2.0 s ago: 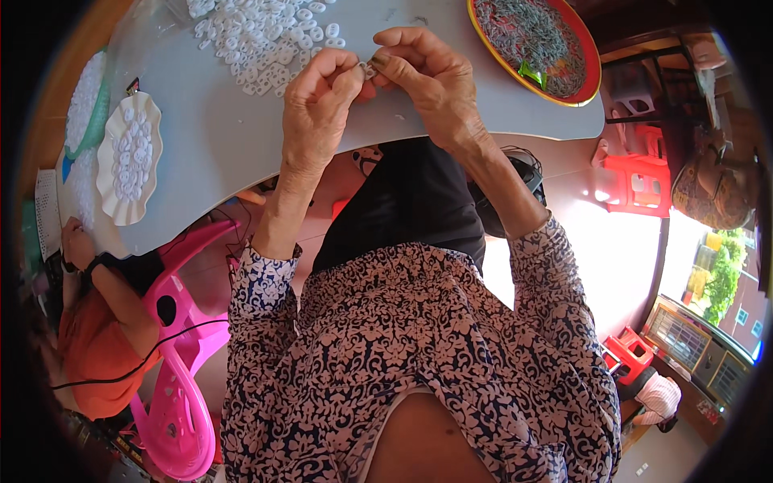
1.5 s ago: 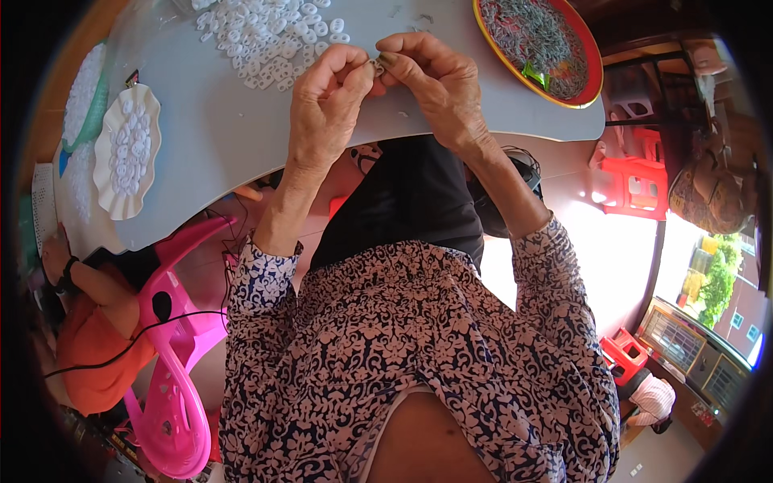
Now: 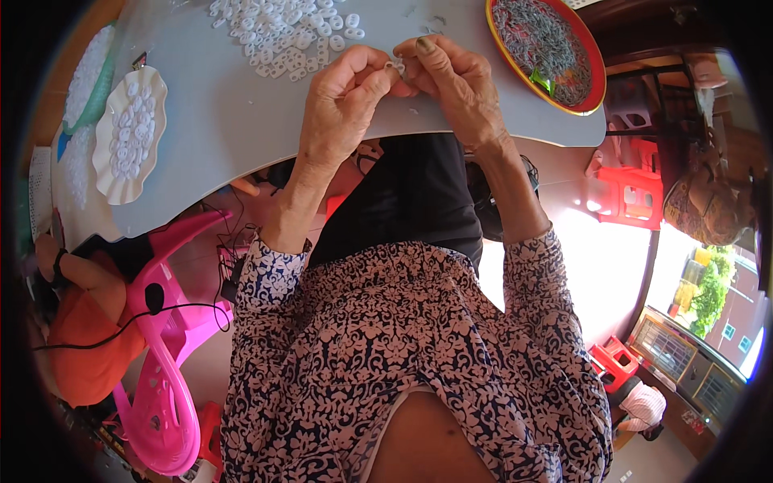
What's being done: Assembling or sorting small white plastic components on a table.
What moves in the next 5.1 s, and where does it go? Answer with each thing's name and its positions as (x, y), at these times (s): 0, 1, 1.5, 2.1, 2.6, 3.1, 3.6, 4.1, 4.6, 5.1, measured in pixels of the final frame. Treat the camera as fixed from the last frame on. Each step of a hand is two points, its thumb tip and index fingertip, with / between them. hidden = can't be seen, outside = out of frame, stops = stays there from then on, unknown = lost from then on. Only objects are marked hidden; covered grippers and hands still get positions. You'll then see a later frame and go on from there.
white oval plastic plate with holes: (396, 65) (395, 59) (392, 68) (395, 67) (409, 48) (399, 53) (356, 47) (358, 48) (361, 47) (379, 64)
white oval plastic cover: hidden hidden hidden (363, 46) (364, 54) (364, 61) (365, 68) hidden hidden hidden
left hand: (392, 73)/(395, 70) (380, 64)/(374, 63) (334, 52)/(332, 40) (366, 27)/(365, 17) (379, 47)/(375, 37) (394, 54)/(391, 47) (349, 44)/(354, 40) (350, 44)/(356, 42) (359, 47)/(361, 45) (374, 62)/(378, 66)
right hand: (417, 48)/(401, 62) (402, 54)/(395, 60) (403, 56)/(392, 62) (404, 60)/(396, 51) (417, 49)/(410, 33) (411, 51)/(406, 38) (408, 48)/(405, 44) (417, 38)/(413, 39) (391, 36)/(392, 37) (394, 54)/(386, 52)

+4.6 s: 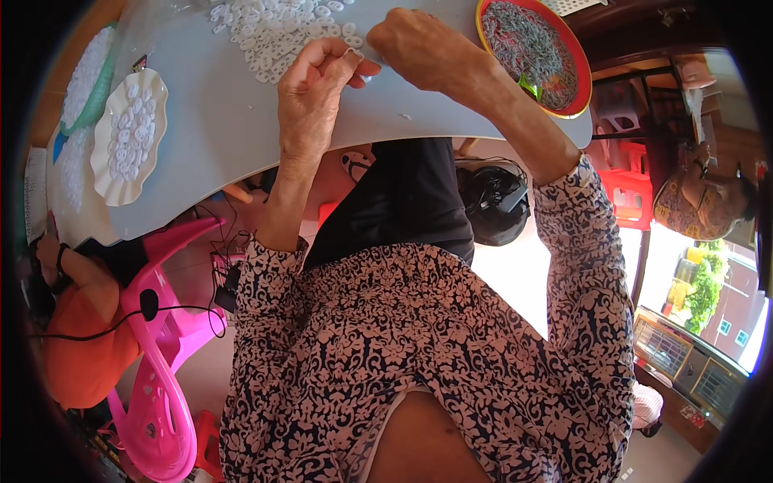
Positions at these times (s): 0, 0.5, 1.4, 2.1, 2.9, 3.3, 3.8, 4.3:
white oval plastic plate with holes: (356, 54) (374, 71) (380, 73) (383, 72) hidden hidden hidden hidden
white oval plastic cover: hidden hidden hidden hidden (357, 74) (357, 70) (366, 55) (377, 59)
left hand: (354, 54)/(356, 53) (369, 69)/(372, 72) (376, 71)/(378, 73) (380, 73)/(382, 75) (337, 57)/(340, 46) (352, 75)/(346, 69) (356, 48)/(361, 59) (370, 53)/(353, 66)
right hand: (384, 44)/(385, 45) (387, 62)/(380, 59) (389, 62)/(382, 58) (394, 54)/(389, 68) (402, 42)/(391, 50) (388, 55)/(379, 51) (380, 69)/(375, 42) (379, 73)/(372, 47)

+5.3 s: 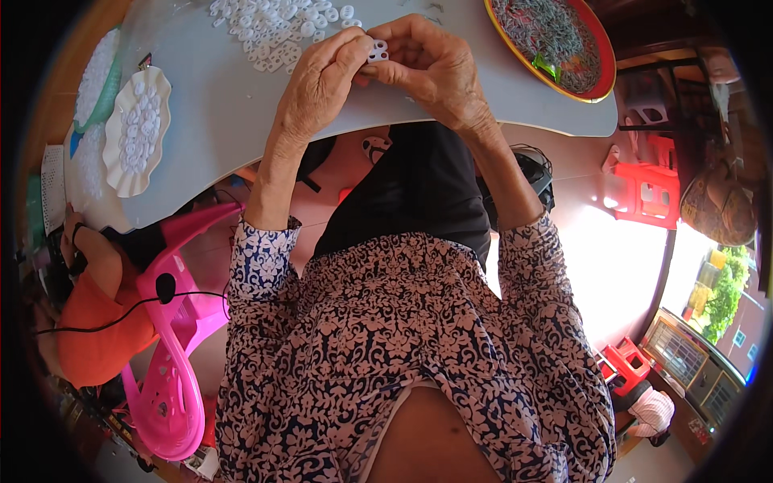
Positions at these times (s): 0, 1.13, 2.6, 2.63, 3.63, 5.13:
left hand: (368, 38)/(370, 49) (362, 38)/(367, 47) (363, 40)/(366, 66) (362, 39)/(367, 66) (374, 59)/(373, 69) (361, 45)/(368, 65)
right hand: (370, 66)/(373, 40) (370, 63)/(369, 36) (376, 56)/(383, 49) (376, 54)/(382, 48) (401, 30)/(399, 26) outside

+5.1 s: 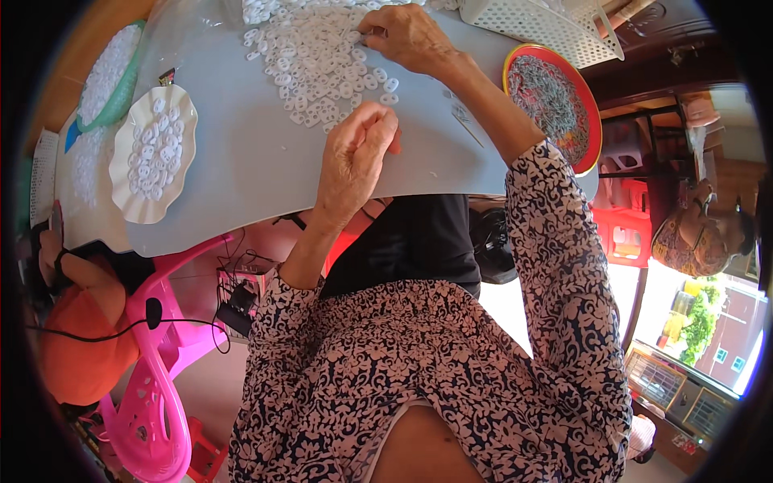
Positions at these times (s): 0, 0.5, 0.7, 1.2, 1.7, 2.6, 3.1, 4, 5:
white oval plastic plate with holes: hidden hidden hidden hidden hidden (393, 102) (400, 123) stops
left hand: (392, 117)/(393, 133) (396, 118)/(396, 131) (397, 117)/(397, 129) (398, 119)/(397, 128) (400, 118)/(398, 130) (396, 107)/(403, 109) (396, 123)/(397, 129) stops
right hand: (371, 35)/(366, 32) (370, 47)/(367, 45) (376, 42)/(374, 38) (367, 49)/(363, 41) (366, 54)/(368, 49) (401, 103)/(397, 102) (461, 63)/(458, 63) (418, 90)/(410, 85) (414, 118)/(404, 112)

